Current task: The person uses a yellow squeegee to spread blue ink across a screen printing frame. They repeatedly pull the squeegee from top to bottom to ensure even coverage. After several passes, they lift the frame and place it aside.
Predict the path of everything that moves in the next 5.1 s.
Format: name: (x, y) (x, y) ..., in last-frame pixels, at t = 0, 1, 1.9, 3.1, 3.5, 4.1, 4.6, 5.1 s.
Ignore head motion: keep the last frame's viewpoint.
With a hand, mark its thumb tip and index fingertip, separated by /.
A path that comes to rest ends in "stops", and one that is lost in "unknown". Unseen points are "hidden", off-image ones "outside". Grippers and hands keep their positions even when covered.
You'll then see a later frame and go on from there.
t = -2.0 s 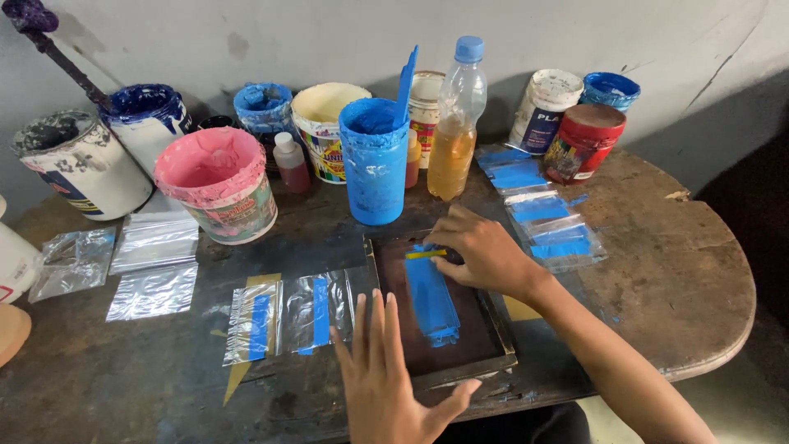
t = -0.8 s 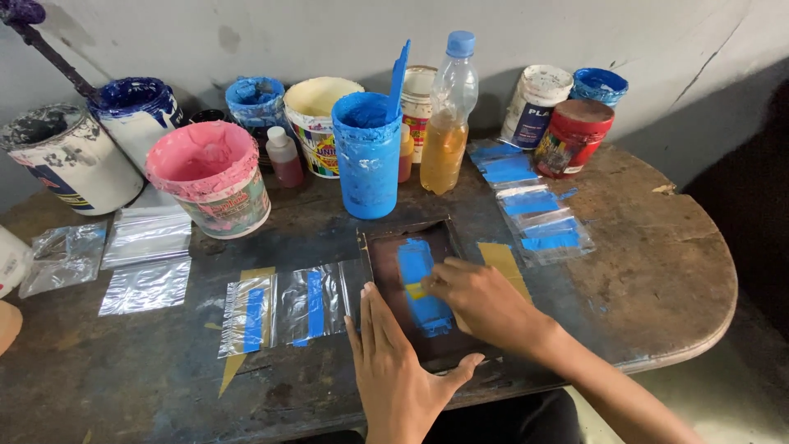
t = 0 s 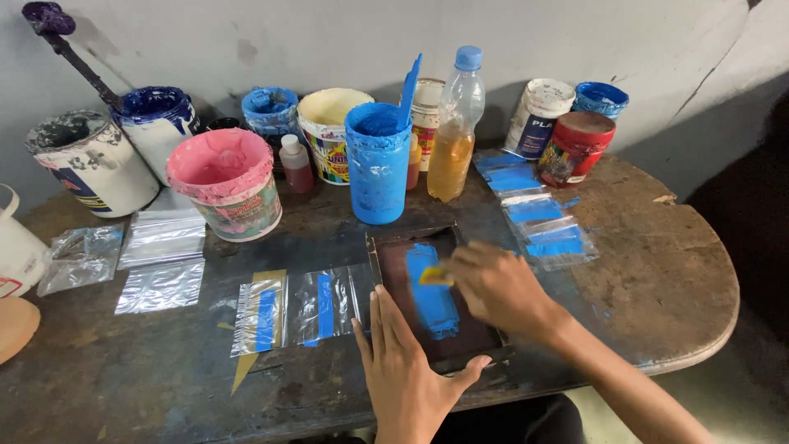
yellow squeegee: (434, 276) (418, 256) (429, 320) (422, 235) stops
left hand: (491, 358)/(383, 294) (492, 356)/(382, 292) (487, 359)/(383, 294) (488, 367)/(377, 296) (379, 369)/(338, 316) (229, 333)/(229, 304) (231, 337)/(241, 308) (239, 335)/(244, 308)
right hand: (452, 277)/(435, 271) (437, 257)/(423, 250) (458, 323)/(443, 326) (431, 229)/(423, 216) (425, 226)/(418, 210) (457, 244)/(477, 239) (453, 256)/(457, 232) (456, 256)/(457, 229)

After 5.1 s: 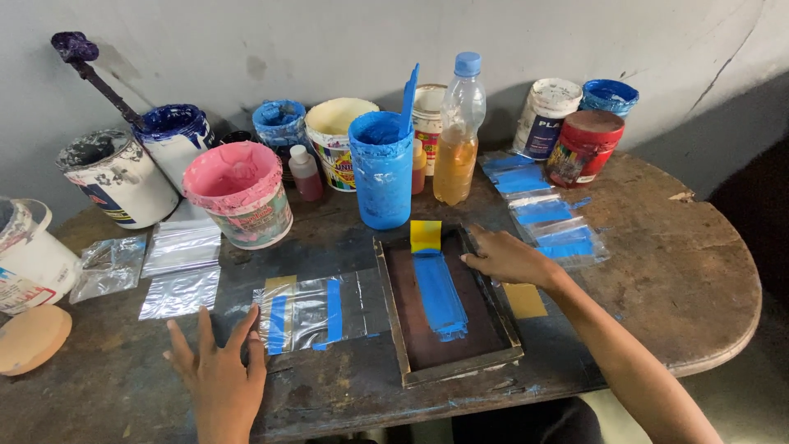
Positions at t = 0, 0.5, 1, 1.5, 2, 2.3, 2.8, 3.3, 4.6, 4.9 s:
yellow squeegee: (425, 237) (429, 232) (460, 204) (446, 199) (431, 227) (437, 215) (428, 230) (420, 241) stops
wooden screen printing frame: (445, 302) (450, 298) (482, 271) (469, 272) (453, 293) (458, 282) (451, 297) (444, 306) stops
left hand: (253, 338)/(258, 312) (255, 338)/(259, 312) (250, 336)/(231, 298) (350, 357)/(330, 310) (416, 386)/(395, 322) (405, 376)/(386, 319) (413, 388)/(398, 330) (409, 397)/(404, 354) (406, 391)/(401, 367) (409, 391)/(401, 370)
right hand: (463, 259)/(465, 232) (466, 258)/(465, 229) (502, 230)/(500, 201) (491, 222)/(524, 223) (473, 246)/(476, 214) (478, 237)/(476, 210) (469, 249)/(469, 218) (462, 256)/(458, 224) (453, 247)/(473, 214) (448, 206)/(448, 192)

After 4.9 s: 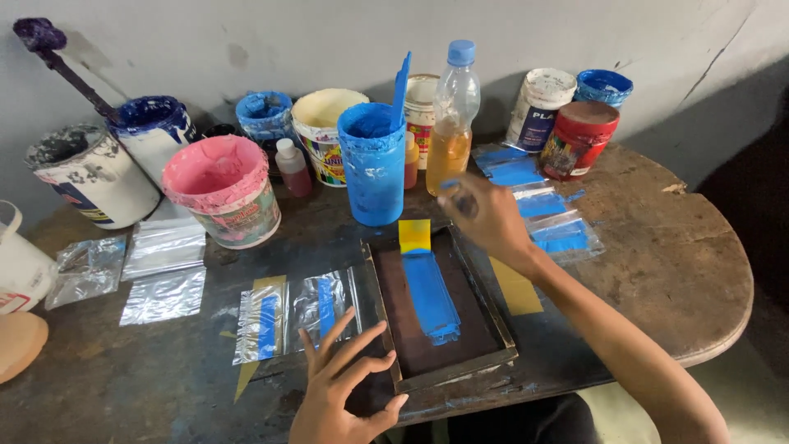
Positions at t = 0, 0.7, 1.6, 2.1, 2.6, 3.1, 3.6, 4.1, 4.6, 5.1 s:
blue ink stirring stick: (401, 91) (406, 81) (488, 161) (454, 183) (445, 188) (445, 189) (443, 189) (455, 173) (499, 48) (398, 85)
right hand: (442, 202)/(442, 186) (399, 76)/(399, 81) (520, 114)/(536, 136) (458, 156)/(453, 153) (445, 164)/(438, 153) (446, 164)/(443, 163) (442, 162)/(444, 166) (459, 145)/(454, 137) outside/(573, 17) (393, 87)/(394, 87)

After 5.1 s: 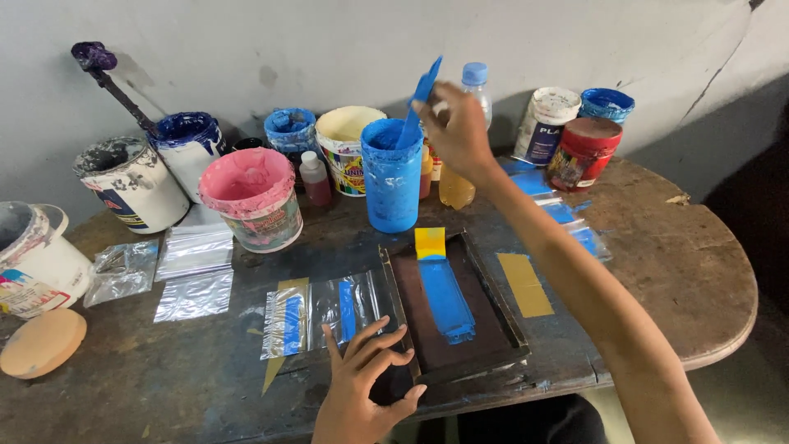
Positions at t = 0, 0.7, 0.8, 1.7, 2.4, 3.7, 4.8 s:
yellow squeegee: (430, 243) (430, 243) (431, 243) (433, 255) (432, 262) (443, 307) (450, 315)
left hand: (424, 384)/(413, 367) (423, 385)/(413, 368) (423, 385)/(413, 367) (434, 390)/(414, 368) (475, 363)/(395, 297) stops
right hand: (416, 103)/(416, 103) (432, 231)/(441, 209) (434, 236)/(430, 219) (442, 258)/(437, 247) (448, 260)/(457, 266) (484, 307)/(469, 314) (471, 313)/(455, 311)

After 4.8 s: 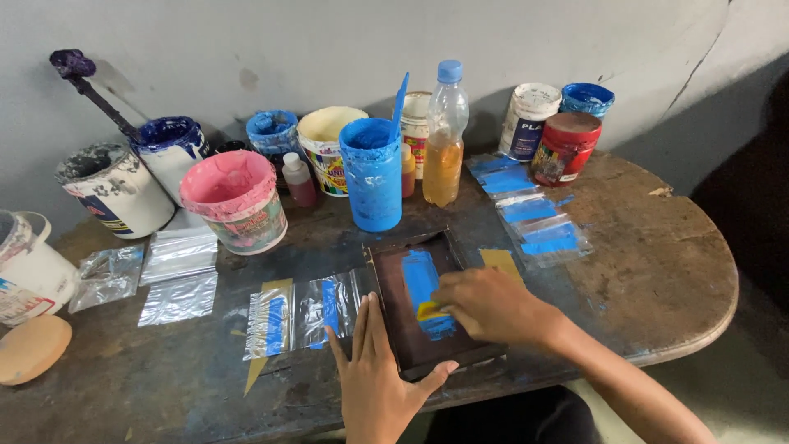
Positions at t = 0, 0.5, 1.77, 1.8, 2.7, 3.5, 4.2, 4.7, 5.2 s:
yellow squeegee: (429, 311) (433, 248) (412, 238) stops
left hand: (456, 363)/(372, 299) (455, 363)/(370, 299) (454, 364)/(388, 295) (456, 366)/(386, 295) (252, 353)/(256, 328) stops
right hand: (451, 309)/(435, 307) (440, 246)/(427, 236) (418, 231)/(410, 208) (420, 229)/(413, 205) (443, 262)/(458, 251) (444, 263)/(456, 245) (445, 262)/(460, 253) (446, 260)/(459, 252) (447, 260)/(456, 244)

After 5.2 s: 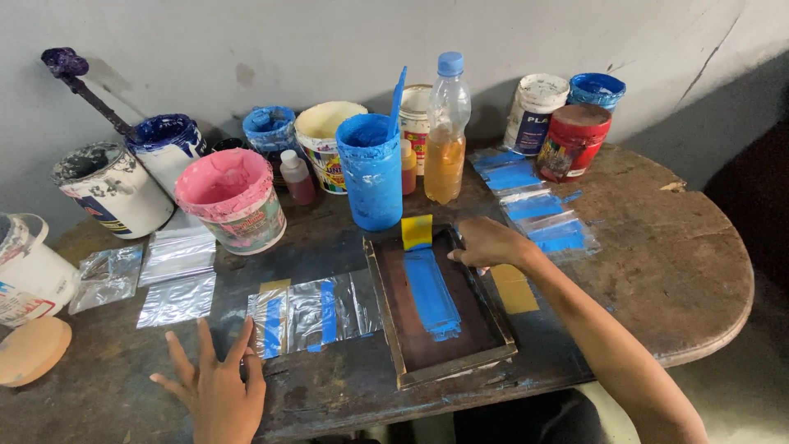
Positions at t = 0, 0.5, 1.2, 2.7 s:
yellow squeegee: (417, 232) (419, 231) (420, 229) (443, 179)
wooden screen printing frame: (438, 303) (438, 302) (440, 300) (463, 260)
left hand: (249, 356)/(253, 325) (249, 355)/(253, 325) (251, 355)/(253, 326) (309, 379)/(286, 338)
right hand: (450, 259)/(458, 242) (450, 259)/(458, 238) (450, 259)/(457, 239) (481, 209)/(478, 179)

